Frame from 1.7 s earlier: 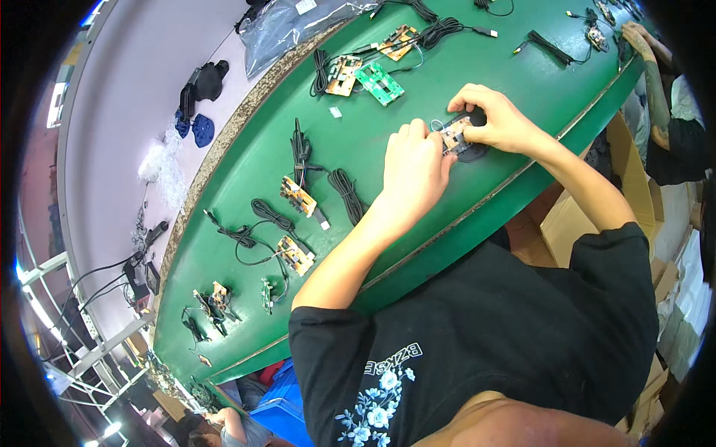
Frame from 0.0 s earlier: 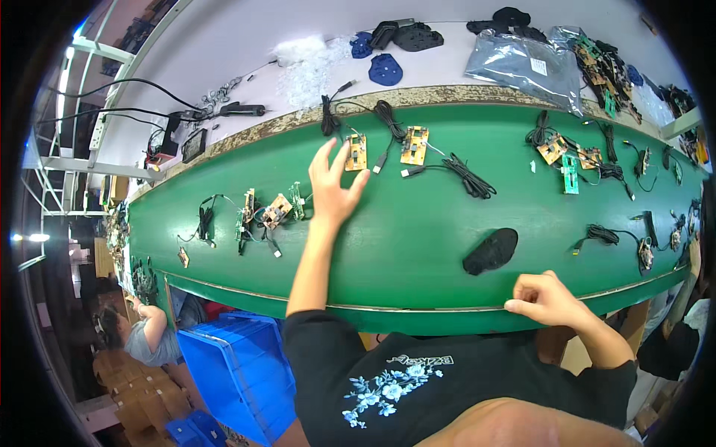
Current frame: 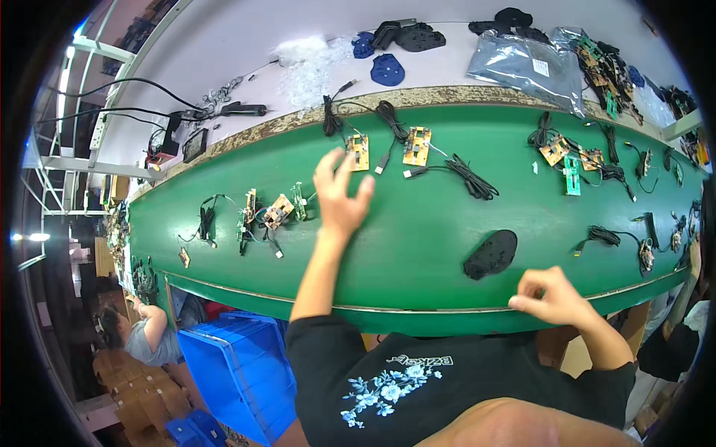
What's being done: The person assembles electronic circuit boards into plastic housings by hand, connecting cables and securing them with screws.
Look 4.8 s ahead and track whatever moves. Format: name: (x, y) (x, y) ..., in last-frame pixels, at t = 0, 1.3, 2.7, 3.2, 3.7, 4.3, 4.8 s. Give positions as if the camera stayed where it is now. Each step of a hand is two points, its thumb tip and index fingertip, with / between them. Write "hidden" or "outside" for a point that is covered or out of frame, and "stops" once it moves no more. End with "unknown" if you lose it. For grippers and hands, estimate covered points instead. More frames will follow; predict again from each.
orange circuit board with cable: (644, 163) (644, 163) (644, 163) (615, 133) (594, 170) (535, 246) (508, 222)
small clear plastic lens: hidden (527, 240) (508, 251) stops
left hand: (372, 179)/(352, 154) (470, 274)/(488, 237) (523, 202)/(529, 194) (347, 227)/(345, 214) (387, 178)/(376, 149) (464, 257)/(473, 249) (465, 245)/(474, 239)
right hand: (512, 300)/(529, 301) (523, 246)/(523, 239) (653, 149)/(654, 143) (599, 131)/(614, 125) unknown

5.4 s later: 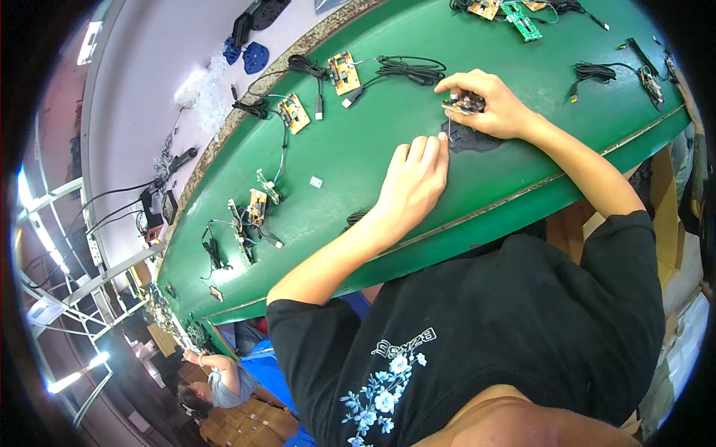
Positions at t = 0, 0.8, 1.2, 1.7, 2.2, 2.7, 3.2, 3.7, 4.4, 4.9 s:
black plastic mouse base: (470, 135) (479, 130) (477, 131) (471, 133) (485, 129) stops
orange circuit board with cable: (463, 104) (451, 107) (469, 109) (466, 131) (479, 126) (477, 125) (478, 126) stops
left hand: (432, 168)/(440, 141) (451, 142)/(455, 129) (451, 138)/(455, 119) (452, 139)/(458, 117) (467, 150)/(458, 128) (466, 149)/(458, 124) (467, 149)/(458, 120) (471, 152)/(463, 125) (474, 151)/(466, 125) (479, 152)/(469, 128)
right hand: (450, 112)/(440, 92) (460, 105)/(453, 101) (473, 129)/(456, 102) (489, 149)/(478, 134) (504, 131)/(483, 109) (498, 125)/(485, 110) (492, 125)/(489, 114) (502, 128)/(488, 109) (493, 122)/(499, 112) (509, 129)/(492, 110)

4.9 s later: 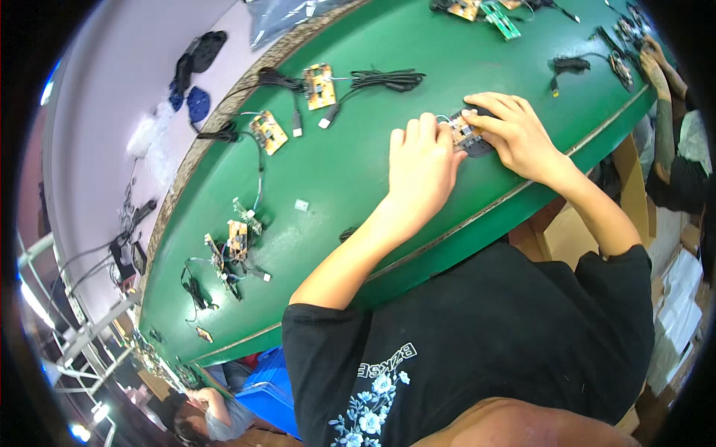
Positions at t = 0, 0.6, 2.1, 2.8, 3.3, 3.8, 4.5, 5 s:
black plastic mouse base: (471, 133) (577, 111) (589, 110) stops
orange circuit board with cable: (464, 132) (574, 110) (589, 108) stops
black plastic mouse base: hidden hidden (255, 34) (364, 174) (372, 174) (337, 189) (339, 199) (340, 204)
small clear plastic lens: (301, 206) (301, 206) (343, 193) (331, 209) (349, 178) (367, 150) (379, 128) (384, 124)
left hand: (459, 158)/(448, 135) (315, 206)/(299, 185) (359, 189)/(352, 173) (343, 202)/(334, 186) (370, 180)/(366, 142) (334, 209)/(311, 185) (335, 225)/(320, 201) (335, 228)/(319, 204)
right hand: (486, 132)/(469, 116) (582, 103)/(578, 80) (266, 38)/(256, 13) (344, 143)/(297, 146) (397, 145)/(386, 136) (388, 148)/(378, 139) (393, 139)/(410, 134) (399, 121)/(398, 112)

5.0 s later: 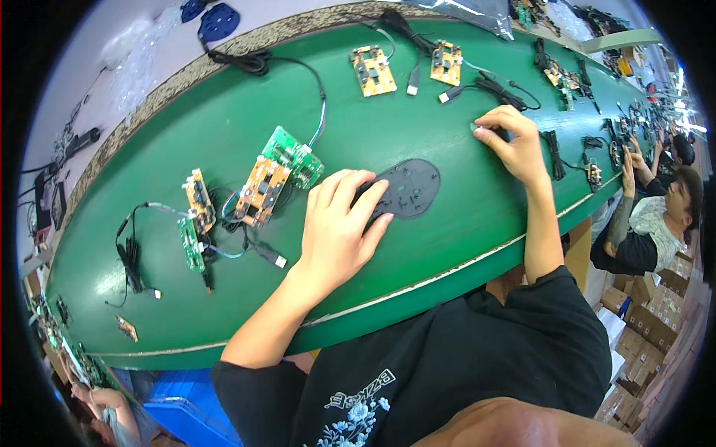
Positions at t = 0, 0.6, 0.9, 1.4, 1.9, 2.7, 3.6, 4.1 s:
orange and green circuit board with cable: (566, 94) (566, 94) (566, 94) (598, 81) hidden (414, 247) (400, 140) (408, 156)
small clear plastic lens: (475, 127) (403, 187) (410, 184) stops
left hand: (382, 218)/(381, 182) (384, 216)/(386, 181) (376, 217)/(372, 172) (373, 216)/(369, 173) (371, 220)/(373, 189) (348, 282)/(368, 259) (362, 185)/(365, 178) (359, 212)/(370, 186)
right hand: (478, 131)/(480, 123) (413, 191)/(409, 183) (437, 164)/(435, 151) (600, 76)/(594, 81) unknown

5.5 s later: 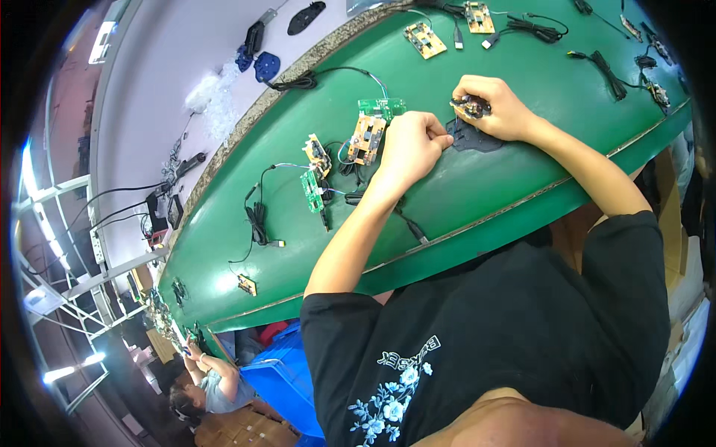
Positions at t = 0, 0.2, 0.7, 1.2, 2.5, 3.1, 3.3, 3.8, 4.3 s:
black plastic mouse base: (474, 135) (471, 128) (477, 132) (478, 130) (475, 132) (473, 131) (469, 130) (484, 126) (489, 123)
orange and green circuit board with cable: (470, 106) (465, 103) (464, 105) (441, 108) (462, 122) (462, 123) (459, 123) (475, 117) (480, 116)
left hand: (449, 140)/(440, 137) (443, 136)/(432, 130) (449, 137)/(452, 122) (450, 142)/(450, 121) (451, 143)/(457, 119) (450, 141)/(458, 121) (452, 141)/(458, 117) (471, 146)/(464, 121) (474, 147)/(467, 121)
right hand: (460, 112)/(460, 101) (454, 104)/(453, 91) (456, 107)/(457, 96) (458, 112)/(448, 102) (485, 144)/(478, 123) (483, 147)/(477, 129) (480, 145)/(474, 127) (499, 133)/(482, 110) (506, 129)/(494, 110)

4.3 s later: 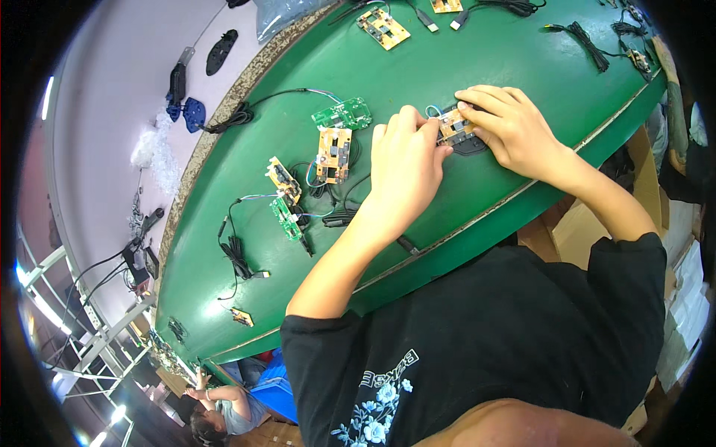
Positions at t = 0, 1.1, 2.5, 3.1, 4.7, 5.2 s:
black plastic mouse base: (463, 130) (470, 127) (564, 91) (551, 78) hidden hidden
orange and green circuit board with cable: (453, 125) (457, 126) (560, 88) (550, 76) hidden hidden
green circuit board wired to orange board: (286, 219) (286, 219) (286, 219) (235, 162) (222, 178) (222, 178)
black plastic mouse base: hidden hidden outside outside (286, 295) (300, 289)
left hand: (446, 150)/(436, 122) (446, 152)/(439, 124) (346, 224)/(312, 200) (282, 170)/(256, 150) (375, 262)/(352, 231) (388, 262)/(369, 229)
right hand: (480, 126)/(465, 107) (475, 119)/(470, 106) (570, 96)/(560, 65) outside unknown

